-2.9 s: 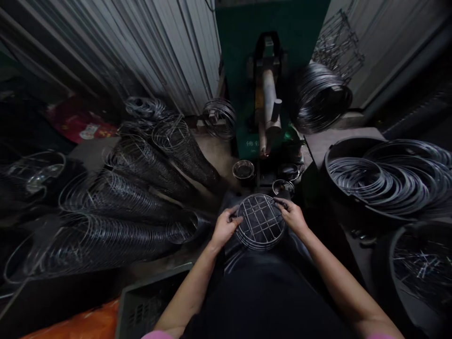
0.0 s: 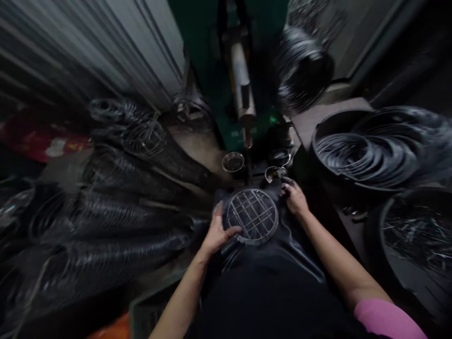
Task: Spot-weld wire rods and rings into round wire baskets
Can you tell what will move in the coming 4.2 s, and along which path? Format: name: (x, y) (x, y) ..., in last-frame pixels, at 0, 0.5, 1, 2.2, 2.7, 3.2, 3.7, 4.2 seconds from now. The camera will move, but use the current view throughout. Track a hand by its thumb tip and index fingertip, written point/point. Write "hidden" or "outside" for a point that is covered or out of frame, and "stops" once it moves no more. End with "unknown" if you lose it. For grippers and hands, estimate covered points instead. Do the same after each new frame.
round wire basket: (252, 217) (251, 228) (250, 242) (255, 184) (253, 182) (249, 170) (249, 165) (250, 159)
bunch of short wire rods: (287, 187) (293, 198) (310, 205) (271, 185) (266, 187) (260, 173) (260, 163) (266, 154)
right hand: (281, 185)/(278, 180) (292, 189)/(290, 189) (300, 203)/(294, 199) (263, 186)/(258, 187) (259, 190)/(253, 187) (253, 176)/(248, 177) (254, 165)/(248, 166) (258, 153)/(256, 154)

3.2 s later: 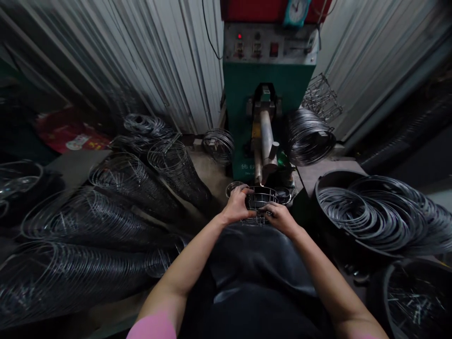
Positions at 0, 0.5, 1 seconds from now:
round wire basket: (259, 205) (259, 201) (261, 195)
bunch of short wire rods: (269, 211) (270, 202) (277, 194)
left hand: (257, 215)/(253, 192) (258, 204)/(255, 186) (258, 196)/(254, 179)
right hand: (263, 212)/(257, 212) (264, 202)/(259, 201) (270, 192)/(267, 192)

